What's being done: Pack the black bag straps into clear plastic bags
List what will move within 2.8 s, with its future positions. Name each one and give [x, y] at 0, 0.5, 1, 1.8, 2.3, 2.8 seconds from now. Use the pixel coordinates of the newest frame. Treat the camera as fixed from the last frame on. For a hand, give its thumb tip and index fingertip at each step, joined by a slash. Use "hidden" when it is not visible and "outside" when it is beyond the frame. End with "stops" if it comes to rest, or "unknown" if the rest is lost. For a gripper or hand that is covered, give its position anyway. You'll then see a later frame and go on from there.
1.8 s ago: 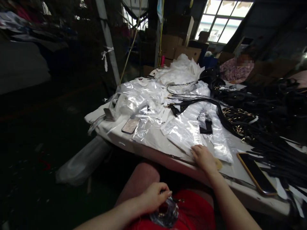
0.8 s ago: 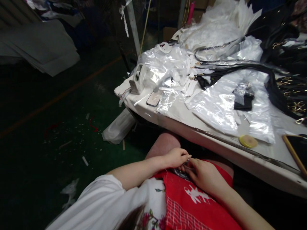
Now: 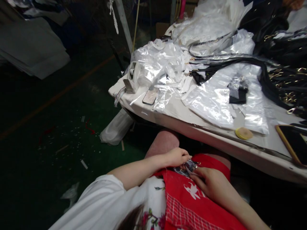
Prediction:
black strap in clear plastic sleeve: [185, 169] [191, 172] [189, 168] [193, 164] [255, 117] outside
white serrated plastic tie: [191, 171] [195, 161] [195, 156] [200, 151] [275, 116] outside
left hand: [192, 158]/[190, 163] [197, 163]/[194, 165] [201, 153]/[195, 159] [201, 150]/[195, 158] unknown
right hand: [192, 177]/[193, 178] [193, 150]/[193, 159] [200, 151]/[195, 152] [204, 146]/[200, 153] unknown

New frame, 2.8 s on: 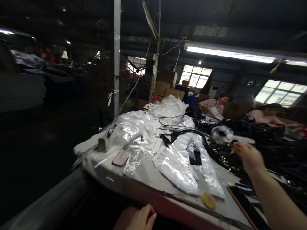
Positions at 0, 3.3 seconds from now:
right hand: [228, 141]/[229, 139] [174, 129]/[175, 128]

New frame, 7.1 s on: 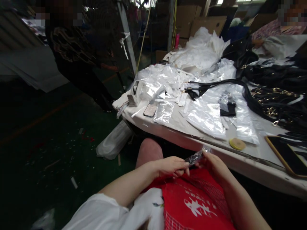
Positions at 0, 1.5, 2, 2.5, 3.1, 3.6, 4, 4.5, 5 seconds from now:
black strap in clear plastic sleeve: [194, 158] [175, 130] [187, 142] [199, 154] [193, 143] [191, 142] [184, 136] [192, 145] [189, 151]
left hand: [191, 164]/[188, 174] [185, 135]/[184, 133] unknown

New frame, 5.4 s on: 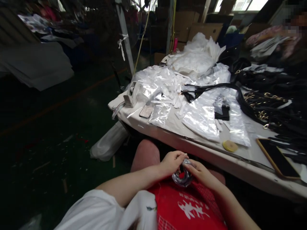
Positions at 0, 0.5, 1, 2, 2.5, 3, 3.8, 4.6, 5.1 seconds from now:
black strap in clear plastic sleeve: [182, 174] [180, 183] [178, 177] [179, 177] [178, 182] [179, 186] [179, 186] [178, 184] [177, 181]
white serrated plastic tie: [218, 126] [218, 126] [218, 126] [219, 127] [228, 132] [183, 165] [181, 167] [178, 162] [218, 124]
left hand: [187, 155]/[187, 159] [188, 167]/[183, 172] [182, 165]/[179, 170] [185, 163]/[182, 170] [185, 167]/[184, 172] [183, 169]/[184, 176] [182, 168]/[184, 175] [181, 164]/[183, 170] [181, 163]/[182, 170]
right hand: [184, 165]/[181, 169] [188, 165]/[186, 168] [220, 125]/[221, 126] [221, 130]/[224, 129] [223, 127]/[224, 128] [187, 164]/[190, 175] [184, 168]/[188, 176] [184, 172]/[190, 176] [218, 121]/[209, 127]

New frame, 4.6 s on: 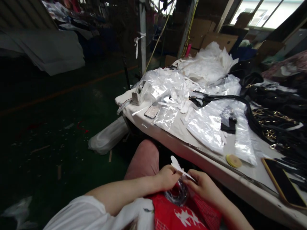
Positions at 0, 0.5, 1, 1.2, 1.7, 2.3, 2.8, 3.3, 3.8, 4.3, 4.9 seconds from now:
black strap in clear plastic sleeve: [176, 192] [176, 189] [177, 189] [178, 189] [175, 191] [175, 189] [176, 190] [176, 189] [179, 194] [180, 194] [182, 195]
white serrated plastic tie: [181, 170] [228, 137] [200, 179] [197, 192] [190, 189] [188, 194] [191, 201] [186, 189] [185, 187] [188, 185] [189, 185]
left hand: [182, 172]/[183, 178] [183, 171]/[182, 178] [182, 169]/[183, 178] [182, 170]/[183, 179] [180, 174]/[182, 178] [181, 171]/[180, 179] [181, 170]/[181, 178] [180, 170]/[182, 177] [185, 183]/[187, 183] [191, 183]/[188, 187] [192, 185]/[189, 188]
right hand: [184, 180]/[190, 185] [226, 133]/[216, 138] [201, 183]/[187, 180] [194, 184]/[187, 174] [184, 189]/[177, 174] [183, 196]/[175, 182] [187, 194]/[182, 182] [187, 188]/[184, 182] [187, 179]/[185, 177] [188, 177]/[184, 178] [189, 177]/[185, 182]

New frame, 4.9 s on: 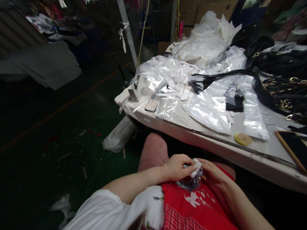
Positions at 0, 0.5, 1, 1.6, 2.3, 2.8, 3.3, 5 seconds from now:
black strap in clear plastic sleeve: [190, 178] [190, 176] [190, 177] [189, 178] [192, 179] [190, 174] [232, 114] hidden
white serrated plastic tie: [196, 168] [195, 164] [196, 165] [194, 164] [199, 163] [201, 157] [231, 113] hidden
left hand: [198, 168]/[197, 171] [199, 163]/[197, 167] [198, 164]/[197, 168] [194, 162]/[194, 169] [199, 162]/[195, 169] [188, 149]/[190, 155] unknown
right hand: [195, 161]/[193, 166] [198, 160]/[196, 164] [200, 156]/[196, 158] [196, 163]/[194, 158] [203, 159]/[203, 169] [212, 154]/[209, 159] [247, 107]/[245, 119] [233, 128]/[237, 121]

